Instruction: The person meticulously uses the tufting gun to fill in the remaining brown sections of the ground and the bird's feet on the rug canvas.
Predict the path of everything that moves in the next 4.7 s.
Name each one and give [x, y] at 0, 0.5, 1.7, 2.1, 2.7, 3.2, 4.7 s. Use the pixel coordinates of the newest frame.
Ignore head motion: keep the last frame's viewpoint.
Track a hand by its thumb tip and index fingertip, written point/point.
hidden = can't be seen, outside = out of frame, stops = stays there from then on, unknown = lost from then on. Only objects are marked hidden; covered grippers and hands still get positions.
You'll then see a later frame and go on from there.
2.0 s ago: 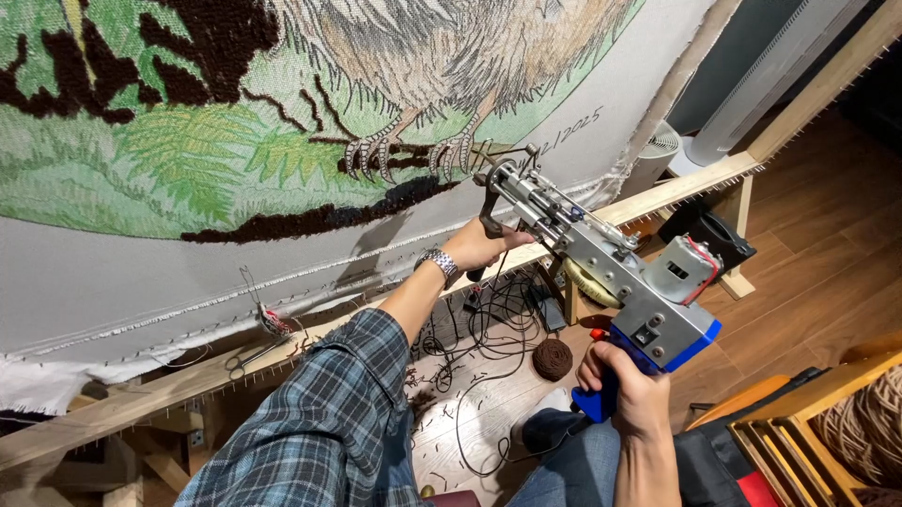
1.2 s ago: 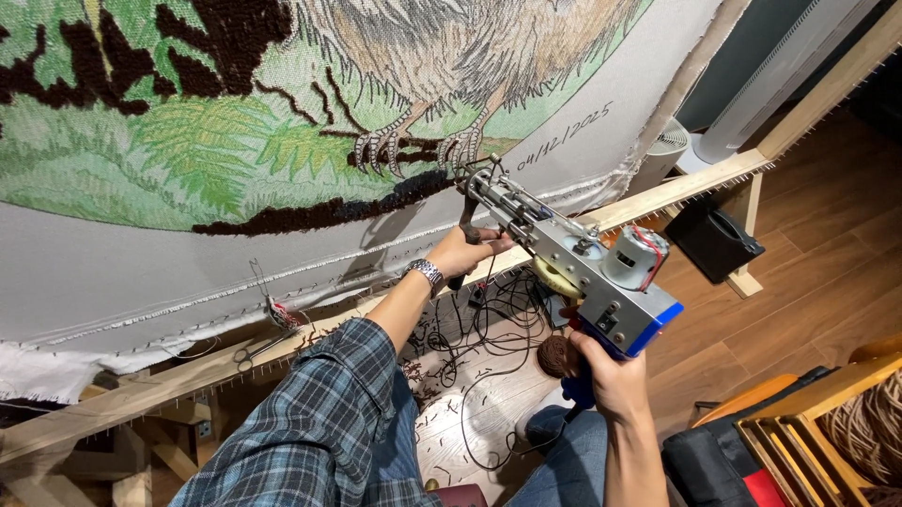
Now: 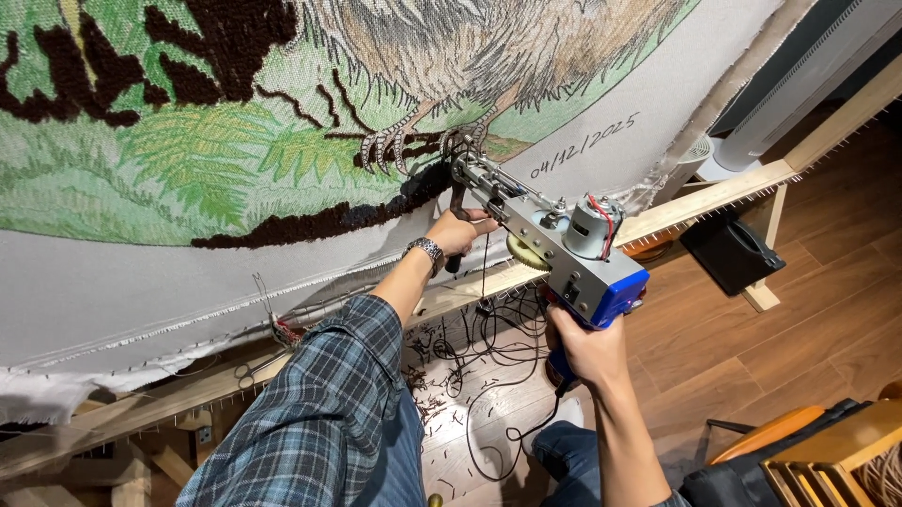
silver and blue tufting gun: [555, 244] [560, 242] [636, 304] [612, 295] [604, 290] [590, 280] [561, 240]
strand of dark brown yarn: [486, 242] [502, 234] [522, 274] [511, 274] [502, 277] [500, 270] [486, 236]
left hand: [496, 221]/[489, 216] [498, 216]/[486, 208] [540, 263]/[540, 271] [527, 270]/[530, 258] [504, 268]/[508, 277] [519, 261]/[500, 269] [508, 222]/[487, 208]
right hand: [558, 304]/[558, 311] [555, 306]/[554, 320] [628, 379]/[627, 362] [608, 369]/[616, 366] [601, 364]/[608, 360] [595, 343]/[597, 366] [563, 301]/[565, 316]

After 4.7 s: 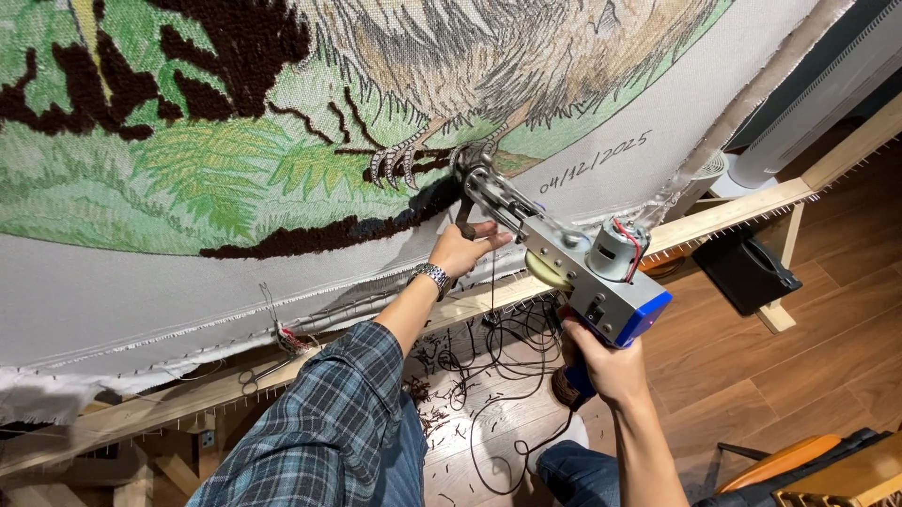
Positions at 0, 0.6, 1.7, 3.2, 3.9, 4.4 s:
silver and blue tufting gun: [569, 261] [581, 264] [658, 331] [626, 329] [616, 335] [589, 343]
strand of dark brown yarn: [493, 253] [509, 251] [527, 286] [508, 283] [513, 283] [476, 311]
left hand: [515, 240]/[495, 225] [509, 230]/[495, 215] [551, 277]/[542, 284] [502, 302]/[501, 285] [505, 302]/[498, 311] [481, 303]/[482, 316]
right hand: [570, 324]/[572, 339] [566, 324]/[571, 339] [642, 406]/[648, 395] [626, 412]/[639, 394] [623, 432]/[649, 384] [616, 418]/[602, 383]

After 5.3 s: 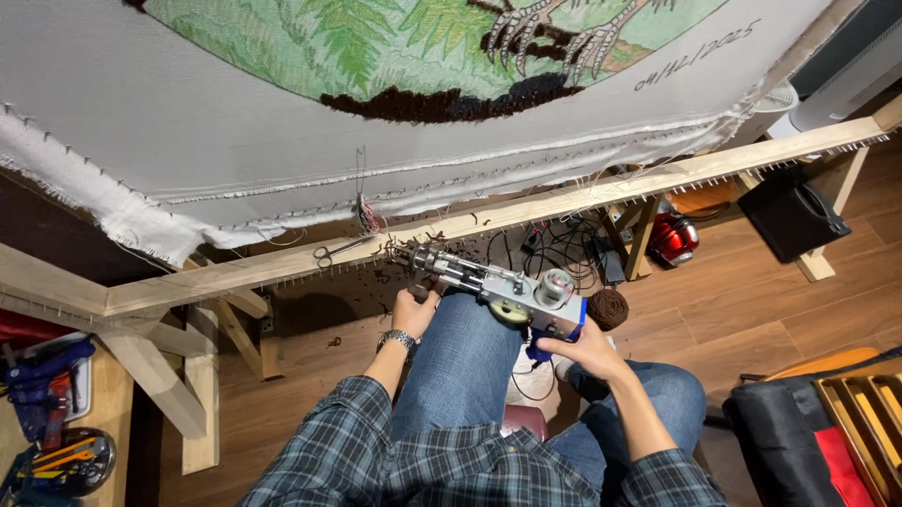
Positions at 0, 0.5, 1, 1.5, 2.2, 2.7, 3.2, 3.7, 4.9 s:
silver and blue tufting gun: [514, 294] [495, 286] [410, 260] stops
wire yarn threader with red and white tassel: [366, 214] [366, 214] [366, 214] [367, 163] [332, 330] [342, 304] [352, 278] hidden hidden
strand of dark brown yarn: hidden hidden [392, 198] [425, 191] [407, 215] [393, 228] [388, 237] [385, 211] [381, 226]
left hand: [435, 295]/[435, 307] [442, 285]/[438, 289] [394, 301]/[386, 272] [371, 154]/[363, 150] [364, 270]/[370, 261] [370, 249]/[379, 240] [376, 248]/[376, 231] [375, 230]/[381, 220] [376, 235]/[387, 232]
right hand: [537, 342]/[544, 307] [429, 264]/[429, 233] [385, 196]/[383, 194] [422, 199]/[429, 183] [414, 217]/[410, 212] [394, 228]/[395, 228] [386, 240]/[395, 242] [395, 205]/[385, 203] [383, 233]/[377, 231]

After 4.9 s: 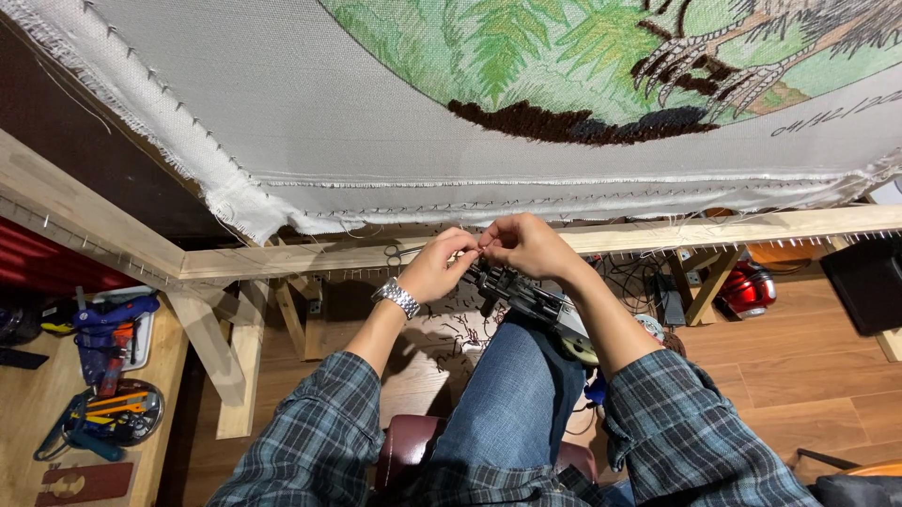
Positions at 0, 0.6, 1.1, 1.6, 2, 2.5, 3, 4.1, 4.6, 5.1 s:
wire yarn threader with red and white tassel: hidden hidden hidden hidden [434, 297] [449, 272] [466, 245] [444, 212] stops
strand of dark brown yarn: [482, 246] [473, 251] [466, 257] [464, 260] [470, 258] [471, 258] hidden hidden hidden hidden
left hand: [472, 254]/[481, 251] [460, 257]/[467, 253] [457, 270]/[460, 268] [450, 280]/[458, 255] [432, 285]/[443, 278] [399, 307]/[406, 301] [430, 256]/[430, 245] [457, 275]/[451, 274] [439, 286]/[436, 288] [452, 306]/[452, 294]
right hand: [484, 255]/[476, 251] [478, 253]/[475, 251] [471, 257]/[470, 256] [469, 266]/[468, 265] [473, 266]/[472, 261] [477, 269]/[475, 266] [466, 241]/[472, 228] [487, 164]/[492, 159] [515, 175]/[505, 163] [614, 208]/[607, 207]

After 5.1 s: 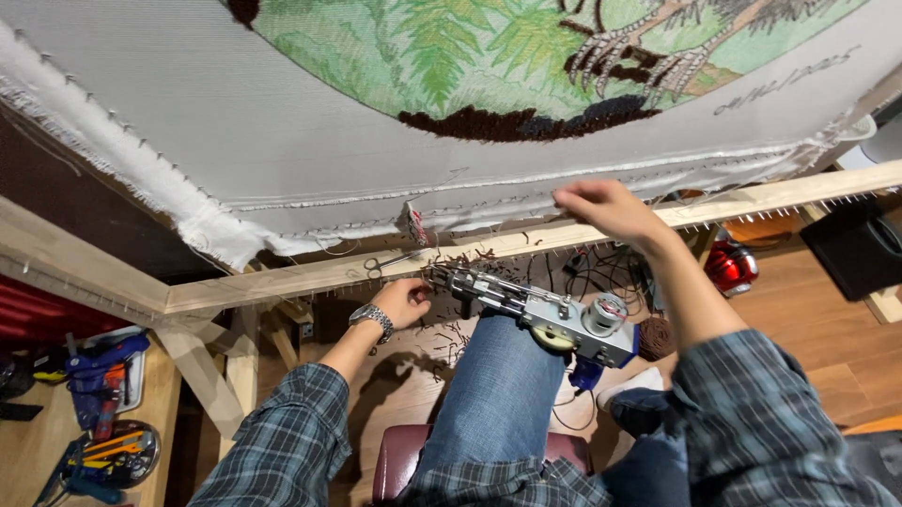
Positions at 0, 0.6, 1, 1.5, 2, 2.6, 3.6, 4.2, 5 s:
silver and blue tufting gun: [557, 315] [569, 320] [560, 316] [590, 311] [703, 272] outside outside outside outside
strand of dark brown yarn: hidden hidden hidden hidden [508, 207] [690, 208] [741, 213] [753, 207] [752, 188]
left hand: [427, 310]/[427, 299] [476, 324]/[466, 312] [474, 318]/[468, 324] [487, 307]/[490, 313] [568, 241]/[565, 247] [702, 227]/[705, 221] [740, 232]/[754, 234] [766, 236]/[755, 238] [767, 198]/[741, 208]
right hand: [555, 195]/[553, 196] [606, 348]/[614, 291] [607, 360]/[639, 286] [607, 364]/[612, 346] [738, 333]/[733, 310] [849, 329]/[862, 348] outside outside outside

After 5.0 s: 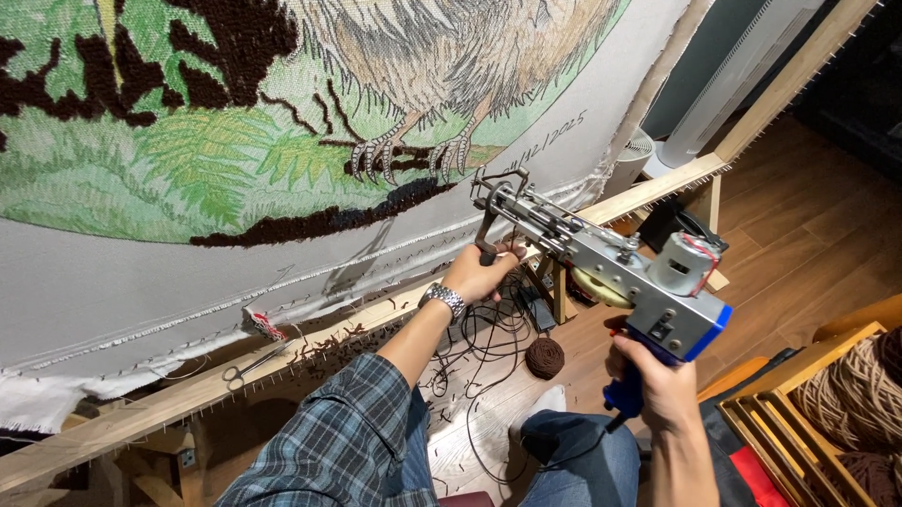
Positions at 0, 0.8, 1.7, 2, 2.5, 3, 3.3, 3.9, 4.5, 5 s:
silver and blue tufting gun: [617, 270] [563, 249] [521, 224] [519, 223] [523, 216] [551, 236] [592, 257] [585, 252] [563, 242] [528, 216]
strand of dark brown yarn: [512, 251] [475, 241] [456, 231] [454, 228] [457, 222] [474, 234] [501, 243] [492, 247] [483, 247] [469, 226]
left hand: [521, 258]/[511, 267] [491, 235]/[477, 231] [465, 218]/[451, 204] [464, 214]/[449, 203] [465, 204]/[450, 192] [489, 216]/[471, 204] [511, 230]/[515, 233] [493, 248]/[488, 255] [502, 240]/[495, 247] [479, 214]/[470, 205]
right hand: [616, 339]/[621, 338] [568, 309]/[588, 294] [527, 278]/[544, 256] [528, 269]/[530, 274] [532, 267]/[536, 263] [545, 293]/[559, 284] [591, 311]/[594, 306] [586, 314]/[591, 311] [566, 293]/[575, 293] [533, 268]/[542, 253]

